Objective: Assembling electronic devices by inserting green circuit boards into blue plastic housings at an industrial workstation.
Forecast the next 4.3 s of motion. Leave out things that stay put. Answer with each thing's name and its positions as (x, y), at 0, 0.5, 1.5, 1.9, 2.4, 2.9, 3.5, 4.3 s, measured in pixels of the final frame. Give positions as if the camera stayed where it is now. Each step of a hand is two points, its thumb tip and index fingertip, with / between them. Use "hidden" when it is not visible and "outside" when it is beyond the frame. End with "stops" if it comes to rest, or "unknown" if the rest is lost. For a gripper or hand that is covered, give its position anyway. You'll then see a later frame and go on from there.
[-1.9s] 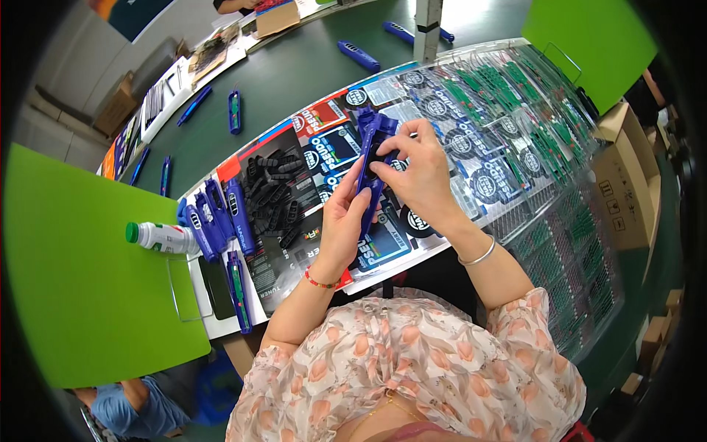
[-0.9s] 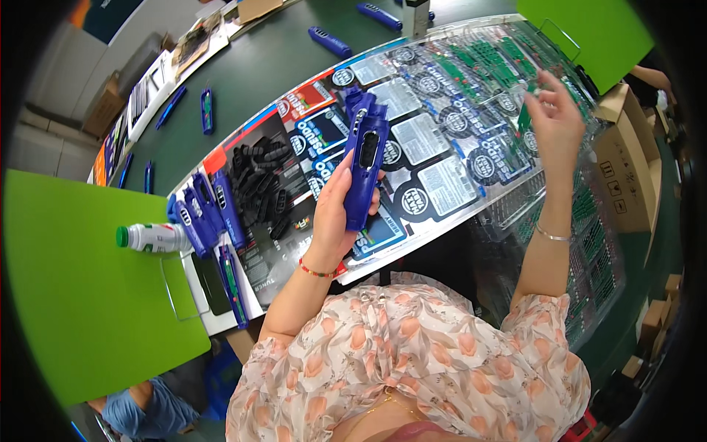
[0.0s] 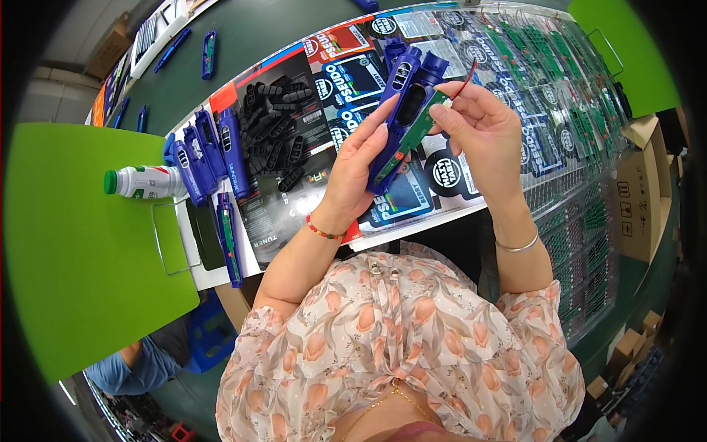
blue plastic housing: (402, 127) (396, 132) (240, 23) (249, 7) (214, 38) stops
blue plastic housing: (367, 4) (367, 4) (367, 4) (367, 4) outside (237, 53) (362, 117) (398, 117)
green circuit board: (413, 135) (398, 134) (241, 18) (249, 9) (214, 35) stops
black button insert: hidden hidden hidden hidden hidden (352, 48) (374, 87) (382, 103)
left hand: (383, 128)/(393, 99) (381, 127)/(394, 102) (243, 35)/(238, 27) (246, 33)/(236, 31) (312, 13)/(302, 1) (283, 77)/(289, 59) (347, 114)/(353, 91) (375, 139)/(361, 94)
right hand: (435, 108)/(434, 88) (423, 107)/(425, 88) (310, 92)/(305, 86) (310, 107)/(309, 105) (313, 110)/(313, 104) (350, 39)/(345, 24) (376, 86)/(381, 71) (385, 101)/(396, 101)

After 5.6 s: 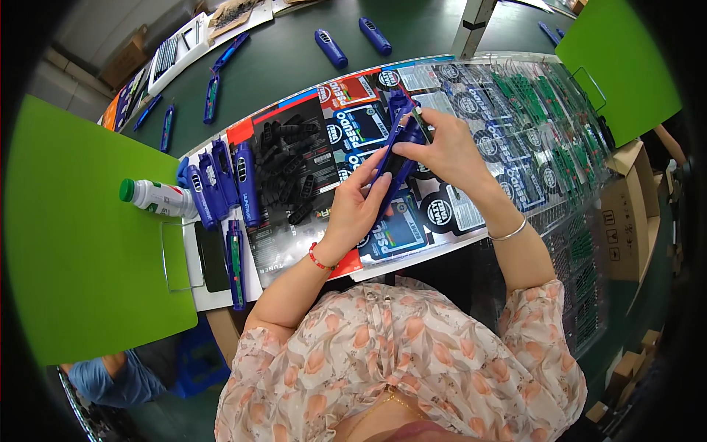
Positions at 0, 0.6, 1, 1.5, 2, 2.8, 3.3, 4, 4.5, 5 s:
blue plastic housing: (394, 164) (352, 163) (351, 157) (350, 159) (353, 162) (319, 111) (240, 66) (211, 83) stops
blue plastic housing: (330, 48) (330, 48) (330, 48) (330, 48) (330, 48) (330, 48) (330, 48) (265, 47) (338, 135) (345, 154)
green circuit board: (421, 119) (410, 157) (376, 170) (369, 171) (363, 171) (320, 107) (241, 64) (211, 82) stops
black button insert: (398, 155) (363, 140) (368, 137) (368, 139) (371, 142) hidden hidden hidden hidden hidden
black button insert: hidden hidden hidden hidden hidden hidden hidden (339, 132) (354, 120) (359, 131)
left hand: (390, 180)/(385, 149) (345, 155)/(354, 134) (347, 156)/(359, 137) (347, 157)/(359, 136) (352, 159)/(365, 141) (330, 133)/(324, 113) (239, 83)/(233, 81) (275, 65)/(264, 57) (334, 127)/(342, 111) (339, 145)/(347, 126)
right hand: (398, 150)/(414, 132) (417, 125)/(415, 114) (389, 150)/(398, 120) (381, 153)/(385, 130) (380, 151)/(379, 130) (354, 125)/(377, 85) (311, 166)/(305, 163) (337, 141)/(329, 123) (353, 111)/(358, 109) (359, 134)/(362, 119)

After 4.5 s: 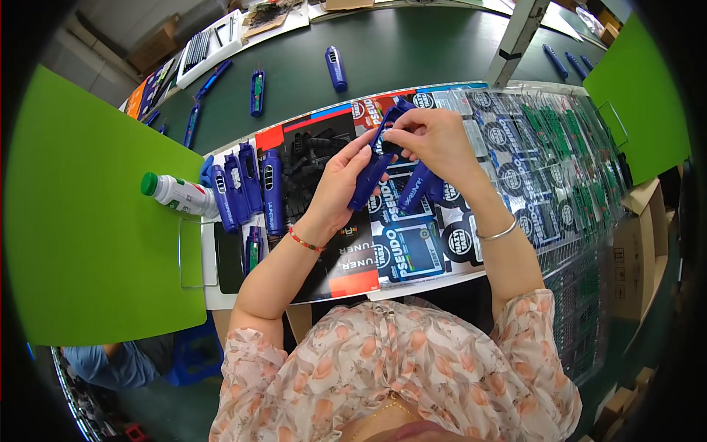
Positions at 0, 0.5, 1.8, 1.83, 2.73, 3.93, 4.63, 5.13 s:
blue plastic housing: (376, 161) (382, 185) (396, 179) (391, 178) (368, 180) (297, 83) stops
blue plastic housing: (335, 69) (335, 69) (335, 69) (335, 69) (335, 69) (335, 69) (266, 68) (360, 129)
green circuit board: hidden hidden (532, 89) (527, 79) (373, 187) (298, 77) (293, 80) (293, 80)
black button insert: (389, 144) (393, 155) (386, 159) (385, 159) (387, 157) hidden hidden hidden
black button insert: hidden hidden hidden hidden hidden (340, 206) (366, 182) (389, 115)
left hand: (368, 147)/(376, 131) (372, 166)/(380, 147) (367, 172)/(376, 153) (365, 171)/(376, 152) (364, 172)/(379, 154) (303, 86)/(294, 73) (267, 87)/(257, 85) (347, 131)/(357, 114)
right hand: (389, 134)/(394, 133) (393, 159)/(397, 143) (528, 97)/(530, 90) (523, 94)/(527, 83) (398, 169)/(409, 142) (375, 177)/(370, 166) (369, 191)/(365, 175) (391, 117)/(396, 101)

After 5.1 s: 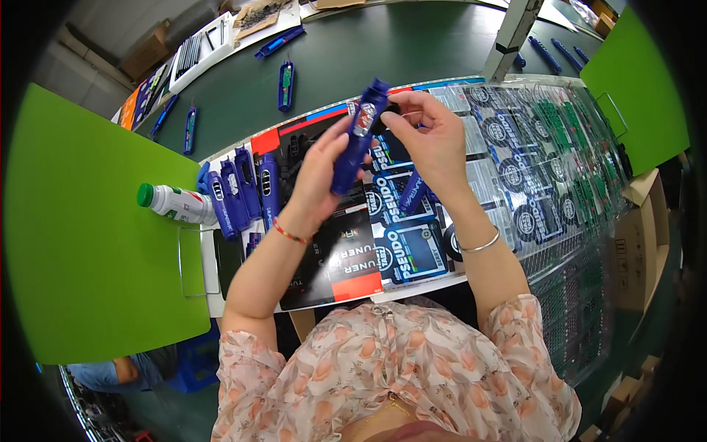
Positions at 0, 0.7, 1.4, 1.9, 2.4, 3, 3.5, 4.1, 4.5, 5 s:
blue plastic housing: (359, 137) (396, 186) (410, 190) (412, 188) (403, 185) (396, 181) (394, 181) (386, 178) (389, 181) (390, 183)
green circuit board: hidden hidden hidden hidden (517, 90) (408, 196) (403, 191) (404, 192) (398, 191) (394, 187)
black button insert: (387, 116) (405, 161) (411, 169) (409, 169) (401, 167) (399, 162) (398, 160) (390, 156) (396, 157) hidden
left hand: (344, 133)/(353, 114) (381, 172)/(388, 152) (392, 190)/(390, 158) (393, 188)/(394, 160) (387, 188)/(389, 160) (379, 183)/(386, 156) (377, 181)/(384, 156) (370, 175)/(376, 151) (372, 177)/(381, 153) (375, 178)/(385, 156)
right hand: (389, 117)/(393, 101) (405, 161)/(411, 145) (412, 170)/(413, 155) (519, 114)/(524, 111) (509, 97)/(515, 78) (420, 165)/(429, 145) (411, 163)/(418, 147) (408, 170)/(412, 145) (405, 165)/(401, 147) (403, 161)/(404, 143)

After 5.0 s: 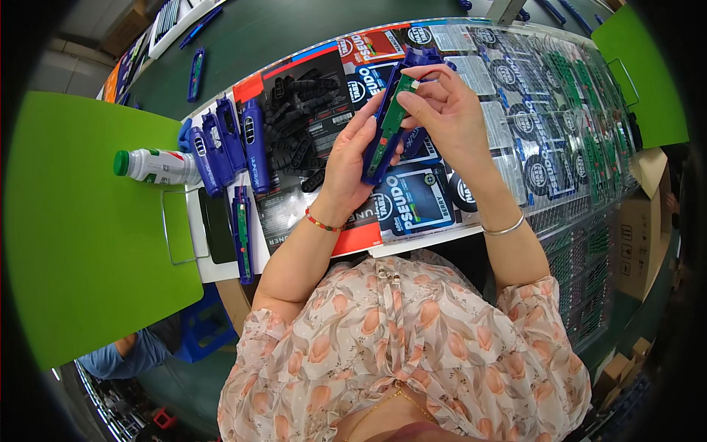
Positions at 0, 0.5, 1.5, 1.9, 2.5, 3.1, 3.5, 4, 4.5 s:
blue plastic housing: (388, 119) (394, 110) (290, 6) outside (270, 24) stops
blue plastic housing: outside outside outside outside outside (555, 123) (530, 169) (533, 162) (518, 153)
green circuit board: (392, 119) (395, 97) (292, 2) outside (270, 22) stops
black button insert: hidden hidden hidden (358, 97) (472, 101) (473, 84) (461, 114) (442, 113) (435, 113)
left hand: (370, 116)/(381, 92) (388, 126)/(387, 98) (281, 22)/(276, 15) (285, 24)/(278, 22) (409, 2)/outside (418, 96)/(429, 79) (422, 131)/(431, 107) (408, 134)/(421, 112) (404, 133)/(415, 112)
right hand: (402, 95)/(403, 76) (398, 98)/(418, 58) (327, 109)/(326, 106) (373, 111)/(371, 105) (489, 111)/(489, 100) (485, 91)/(490, 72) (470, 111)/(474, 100) (502, 113)/(505, 106) (582, 149)/(588, 145)

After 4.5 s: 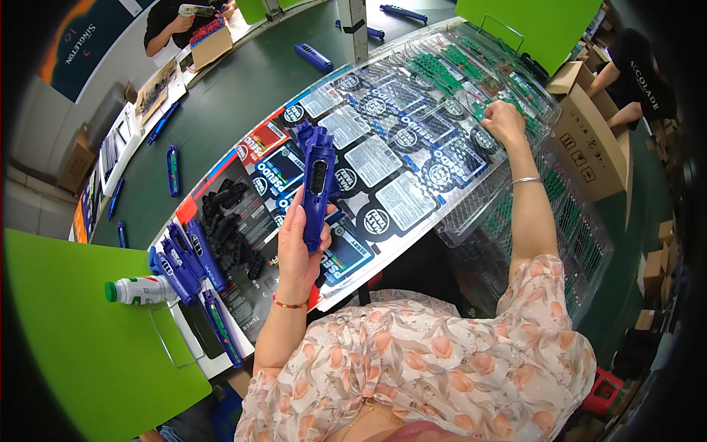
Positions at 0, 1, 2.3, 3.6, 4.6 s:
blue plastic housing: (317, 192) (296, 201) (304, 203) (198, 132) (180, 149)
blue plastic housing: (314, 57) (314, 57) (314, 57) (314, 57) (271, 132)
green circuit board: (482, 113) (326, 184) (310, 201) (199, 132) (180, 148)
left hand: (297, 206)/(305, 183) (301, 208)/(306, 181) (303, 209)/(309, 184) (194, 138)/(192, 137) (259, 138)/(266, 119)
right hand: (485, 122)/(489, 115) (354, 157)/(350, 128) (324, 178)/(320, 149) (254, 203)/(246, 202) (295, 103)/(294, 97)

